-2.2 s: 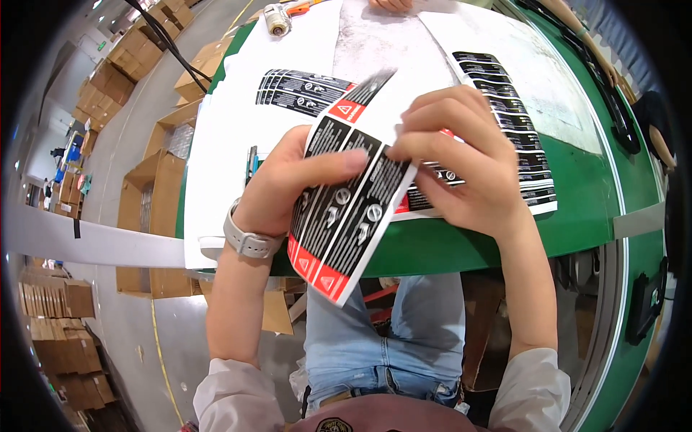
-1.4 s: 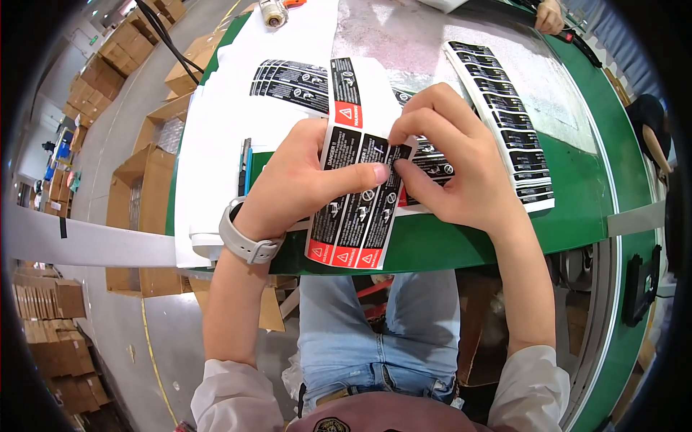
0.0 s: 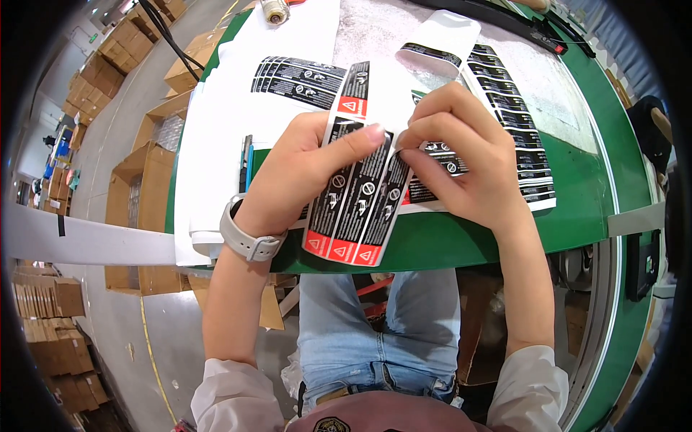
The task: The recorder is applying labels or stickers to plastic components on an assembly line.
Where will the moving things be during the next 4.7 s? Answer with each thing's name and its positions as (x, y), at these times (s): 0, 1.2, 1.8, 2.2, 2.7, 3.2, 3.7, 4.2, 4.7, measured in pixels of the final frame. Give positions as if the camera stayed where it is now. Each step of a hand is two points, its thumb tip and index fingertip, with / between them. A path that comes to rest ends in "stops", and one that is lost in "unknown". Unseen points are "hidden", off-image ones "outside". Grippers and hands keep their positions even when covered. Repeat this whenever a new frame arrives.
white backing sheet with warning labels: (362, 162) (337, 142) (328, 197) (359, 118) (365, 89) (382, 77) stops
black and red warning label: (384, 205) (505, 9) (419, 25) (362, 46) (623, 176) (647, 277) (640, 357) hidden (548, 257)
black and red warning label: (360, 200) (329, 156) (305, 219) (332, 121) (326, 107) hidden hidden hidden (342, 160)
black and red warning label: (333, 194) (298, 163) (300, 208) (329, 104) hidden hidden hidden hidden hidden
black plastic panel with circuit board: (642, 262) (642, 262) (642, 262) (642, 262) (642, 262) (642, 262) (596, 412) (525, 411) (399, 332)
left hand: (385, 133)/(387, 142) (285, 83)/(311, 82) (314, 143)/(332, 129) (310, 115)/(315, 74) (297, 121)/(290, 112) (309, 100)/(307, 90) (452, 247)/(463, 234) (485, 312)/(518, 246) (275, 330)/(282, 321)
right hand: (414, 153)/(419, 143) (444, 102)/(503, 24) (384, 167)/(343, 113) (419, 121)/(425, 41) (630, 201)/(634, 201) (577, 431)/outside unknown

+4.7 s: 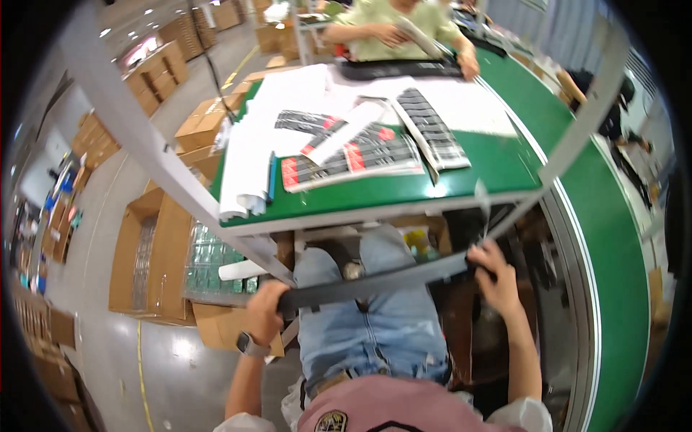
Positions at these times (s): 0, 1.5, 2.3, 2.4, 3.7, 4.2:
black and red warning label: (482, 205) (327, 301) (324, 302) (325, 302) (312, 298) hidden
black plastic panel with circuit board: (378, 283) (346, 286) (342, 284) (342, 284) (381, 275) (563, 213)
left hand: (279, 304)/(285, 289) (300, 300)/(293, 310) (299, 303)/(276, 318) (299, 303)/(276, 319) (279, 297)/(274, 296) (284, 262)/(287, 263)
right hand: (483, 272)/(481, 243) (358, 290)/(362, 289) (357, 291)/(360, 290) (357, 292)/(360, 290) (466, 264)/(458, 248) (597, 327)/(597, 329)

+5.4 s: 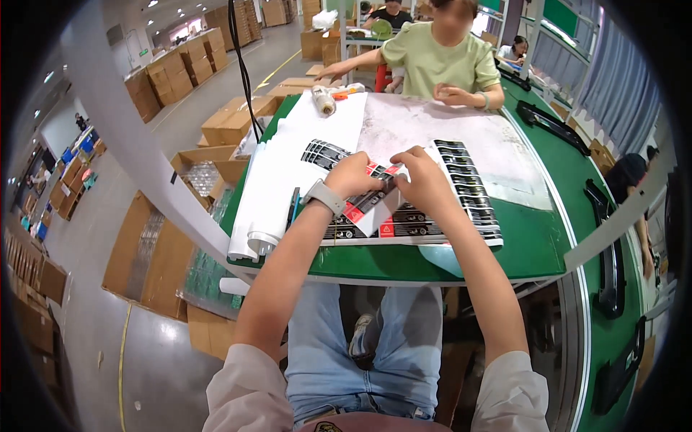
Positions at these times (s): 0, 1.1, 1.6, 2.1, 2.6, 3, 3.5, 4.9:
white backing sheet with warning labels: (381, 197) (386, 187) (392, 184) (378, 181) (385, 187) stops
black and red warning label: (369, 202) (379, 201) (381, 205) (449, 145) (396, 160) (396, 164) (388, 150) hidden
left hand: (380, 181)/(365, 168) (383, 171)/(382, 162) (386, 174)/(382, 164) (368, 167)/(360, 154) (395, 170)/(394, 161) (393, 174)/(390, 165) (381, 164)/(371, 152) (364, 155)/(362, 144)
right hand: (403, 178)/(397, 164) (395, 180)/(396, 168) (400, 182)/(400, 174) (467, 140)/(465, 146) (413, 164)/(413, 155) (408, 168)/(409, 156) (430, 155)/(434, 154) unknown

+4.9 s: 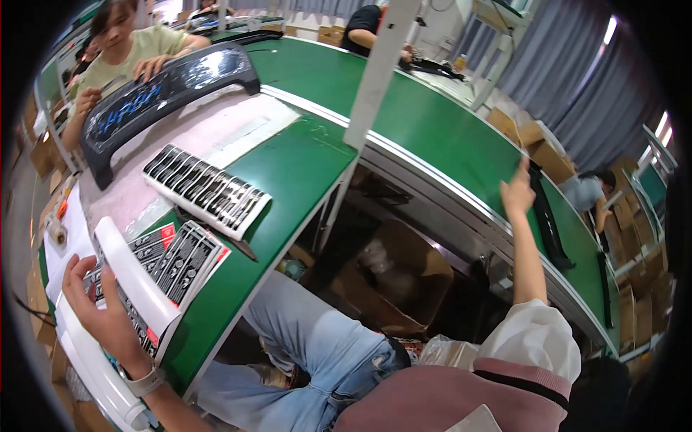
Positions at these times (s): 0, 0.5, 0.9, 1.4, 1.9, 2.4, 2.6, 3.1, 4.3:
black and red warning label: hidden (505, 167) (421, 183) (364, 275) (282, 349) (273, 425) (277, 421) stops
black plastic panel with circuit board: (547, 216) (538, 210) (481, 224) (413, 347) (288, 404) (268, 418) (269, 417) (275, 408) (277, 407)
left hand: (98, 269)/(89, 260) (217, 245)/(214, 233) (434, 221)/(428, 205) (304, 421)/(334, 351) (263, 418)/(245, 411) outside outside (262, 427)/outside (264, 431)/outside
right hand: (504, 184)/(529, 157) (505, 204)/(525, 172) (430, 291)/(464, 232) (440, 276)/(421, 272) (334, 358)/(307, 347) (302, 392)/(300, 391) (297, 391)/(297, 391) (298, 389)/(306, 388) (298, 392)/(307, 389)

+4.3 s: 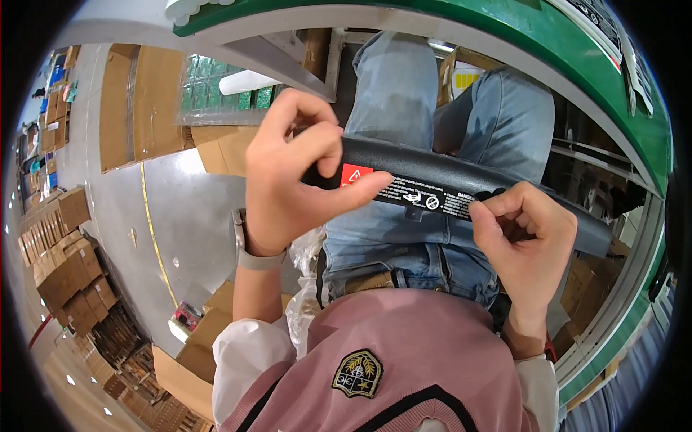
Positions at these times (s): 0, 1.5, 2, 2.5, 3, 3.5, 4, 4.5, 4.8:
black and red warning label: (409, 193) (347, 179) (378, 136) hidden hidden hidden hidden hidden hidden
black plastic panel with circuit board: (449, 186) (506, 202) (511, 184) (655, 315) (626, 345) (652, 329) (652, 329) hidden hidden
left hand: (359, 170)/(324, 172) (333, 147)/(306, 163) (310, 95)/(295, 111) (361, 78)/(357, 87) outside unknown
right hand: (475, 206)/(489, 219) (409, 213)/(393, 174) (586, 208)/(592, 185) (599, 348)/(593, 348) (639, 336)/(644, 337) unknown

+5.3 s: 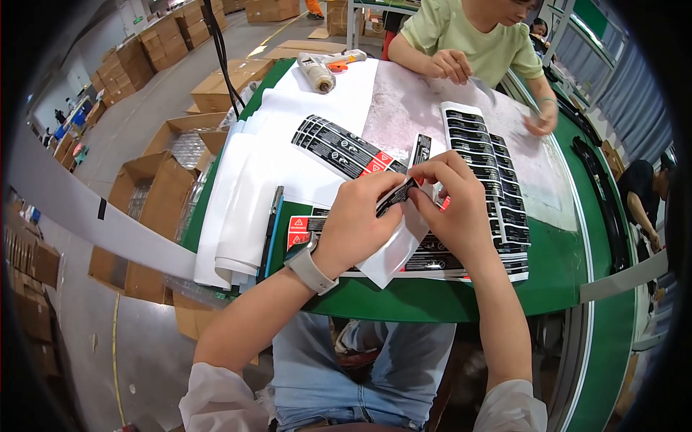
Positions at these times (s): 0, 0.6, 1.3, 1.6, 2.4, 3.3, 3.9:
white backing sheet with warning labels: (402, 216) (389, 213) (386, 193) stops
black and red warning label: (394, 198) (368, 241) hidden hidden hidden outside (439, 377)
black plastic panel with circuit board: (605, 203) (605, 203) (605, 203) (605, 203) hidden outside (413, 369)
left hand: (401, 205)/(404, 180) (386, 180)/(391, 192) (337, 144)/(332, 139) (308, 98)/(306, 91) (528, 400)/(525, 397) outside (312, 359)/(328, 340)
right hand: (416, 192)/(419, 176) (411, 207)/(416, 197) unknown

